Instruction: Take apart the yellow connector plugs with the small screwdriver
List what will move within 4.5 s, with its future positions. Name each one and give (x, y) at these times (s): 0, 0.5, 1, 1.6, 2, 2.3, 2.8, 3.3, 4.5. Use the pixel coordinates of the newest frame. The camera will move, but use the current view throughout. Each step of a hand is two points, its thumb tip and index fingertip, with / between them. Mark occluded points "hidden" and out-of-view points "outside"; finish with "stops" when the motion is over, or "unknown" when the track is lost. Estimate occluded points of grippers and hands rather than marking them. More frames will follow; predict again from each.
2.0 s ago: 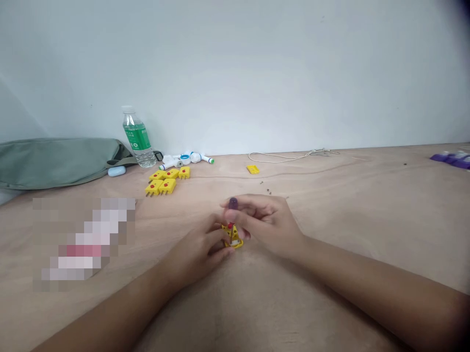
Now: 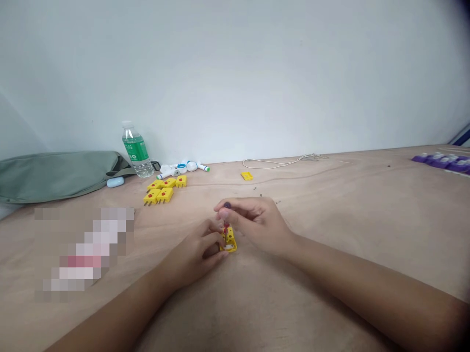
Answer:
purple-handled screwdriver: (226, 223) (229, 222) (230, 219) (227, 220) (226, 219) (227, 224) (227, 222) (227, 215) (234, 210)
left hand: (224, 251)/(223, 253) (224, 251)/(225, 252) (223, 252)/(224, 253) (225, 252)/(229, 247) (223, 251)/(230, 249) (224, 249)/(231, 247) (225, 249)/(232, 247) (225, 249)/(229, 248) (226, 248)/(232, 239)
right hand: (223, 211)/(219, 218) (218, 215)/(240, 208) (219, 222)/(236, 208) (218, 222)/(239, 213) (223, 215)/(231, 213) (220, 231)/(228, 214) (220, 224)/(223, 211) (225, 210)/(220, 212) (231, 199)/(227, 206)

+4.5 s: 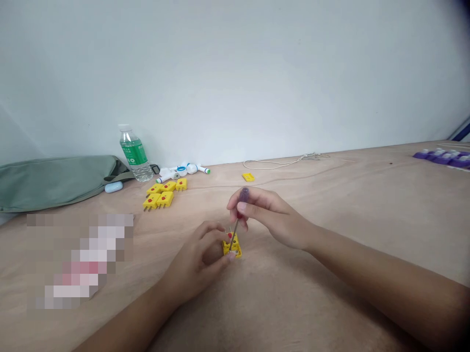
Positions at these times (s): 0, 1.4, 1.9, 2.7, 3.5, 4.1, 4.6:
purple-handled screwdriver: (239, 215) (241, 220) (240, 218) (240, 220) (239, 225) (237, 228) (236, 233)
left hand: (231, 255)/(236, 245) (231, 255)/(238, 253) (230, 257)/(240, 257) stops
right hand: (235, 204)/(231, 212) (238, 216)/(237, 212) (235, 208)/(235, 202) (234, 215)/(237, 200) (230, 217)/(228, 219) (224, 227)/(244, 212) (234, 228)/(227, 236)

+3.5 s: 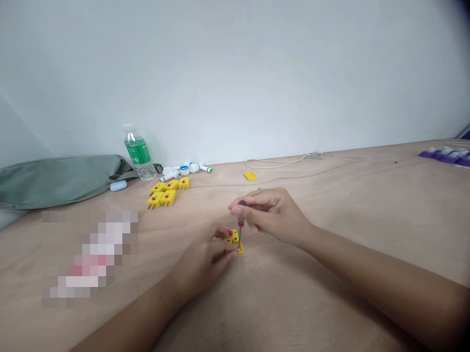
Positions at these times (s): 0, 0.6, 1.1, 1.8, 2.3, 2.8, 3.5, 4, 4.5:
purple-handled screwdriver: (241, 222) (239, 225) (238, 229) (240, 222) (240, 221) (243, 217) (241, 217) (246, 223) (250, 226)
right hand: (232, 214)/(230, 215) (226, 224)/(246, 210) (235, 224)/(229, 232) (239, 213)/(228, 220) (237, 220)/(229, 220) (237, 213)/(250, 216) (236, 218)/(242, 218) (238, 237)/(250, 230) (247, 235)/(241, 238)

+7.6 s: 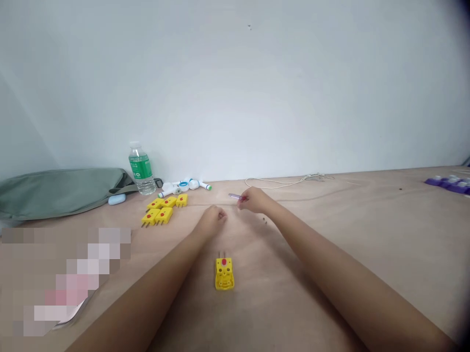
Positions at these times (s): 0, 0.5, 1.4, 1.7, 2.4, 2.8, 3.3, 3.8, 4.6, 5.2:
purple-handled screwdriver: (242, 198) (240, 198) (243, 203) (246, 270) (236, 282) (251, 253) (282, 208) (241, 186) (244, 228) (238, 252)
yellow connector plug body: (225, 274) (225, 274) (225, 266) (231, 280) (238, 286) (234, 281) (227, 271) (228, 271) (227, 271) (229, 279)
small yellow plug cover: (224, 265) (224, 265) (225, 263) (230, 273) (231, 289) (236, 263) (270, 201) (238, 194) (230, 203) (230, 203)
metal plug pin: (224, 254) (224, 254) hidden hidden (221, 291) (217, 283) (211, 274) (213, 276) (212, 274) (214, 281)
left hand: (229, 216)/(229, 210) (236, 209)/(236, 206) (228, 269)/(221, 251) (240, 314)/(226, 278) (234, 311)/(226, 264) (224, 293)/(224, 267) (216, 282)/(216, 262) (215, 285)/(217, 262) (217, 285)/(219, 262) (217, 291)/(222, 269)
right hand: (238, 204)/(240, 204) (238, 204)/(240, 204) (240, 197)/(237, 197) (227, 281)/(239, 271) (236, 303)/(222, 285) (244, 275)/(234, 259) (274, 198)/(265, 196) (234, 190)/(236, 188) (237, 216)/(232, 211) (243, 246)/(246, 238)

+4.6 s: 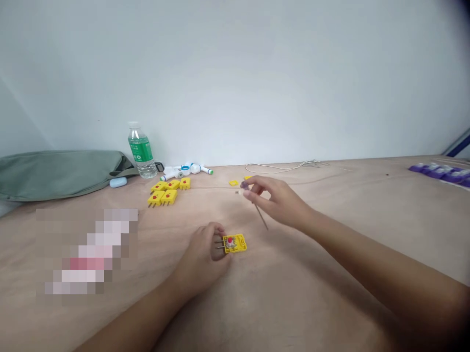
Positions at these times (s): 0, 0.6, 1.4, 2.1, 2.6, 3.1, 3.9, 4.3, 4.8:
purple-handled screwdriver: (254, 202) (254, 219) (254, 220) (259, 243) (253, 246) (256, 256) stops
yellow connector plug body: (234, 243) (236, 250) (240, 256) (239, 260) stops
metal plug pin: (219, 247) (221, 252) (225, 258) hidden hidden hidden hidden hidden hidden
left hand: (226, 255)/(227, 236) (226, 259)/(230, 241) (228, 266)/(238, 251) (221, 264)/(239, 248) (236, 265)/(239, 252) (235, 264)/(240, 253) (234, 263)/(240, 256) (235, 261)/(239, 257) (237, 260)/(242, 258)
right hand: (245, 193)/(240, 190) (254, 217)/(257, 210) (254, 218)/(258, 210) (247, 242)/(245, 242) (243, 255)/(242, 262) (247, 251)/(239, 256) (245, 255)/(237, 257) (243, 254)/(238, 256) (243, 255)/(237, 260)

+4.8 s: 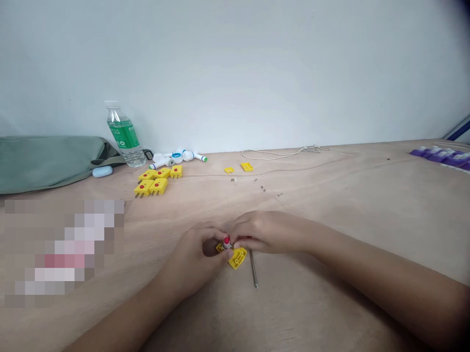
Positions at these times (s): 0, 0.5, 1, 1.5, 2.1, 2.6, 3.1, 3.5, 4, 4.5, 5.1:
yellow connector plug body: (232, 254) (231, 253) (229, 250) (223, 251) (220, 251) (220, 250) (219, 242) stops
metal plug pin: hidden hidden hidden hidden (228, 235) (236, 208) (266, 165) (262, 164) (239, 189) stops
left hand: (231, 251)/(236, 249) (231, 250)/(236, 249) (226, 248)/(225, 241) (220, 249)/(226, 241) (214, 246)/(231, 245) (216, 246)/(228, 243) (212, 236)/(223, 226) (206, 198)/(215, 198) (223, 174)/(233, 172) (224, 180)/(231, 180) (224, 196)/(240, 189)
right hand: (238, 246)/(231, 251) (239, 245)/(232, 250) (236, 243)/(230, 249) (245, 227)/(242, 229) (231, 235)/(232, 237) (243, 206)/(239, 209) (270, 166)/(271, 169) (267, 166)/(266, 168) (244, 190)/(243, 194) (244, 190)/(239, 191) (253, 186)/(247, 185)

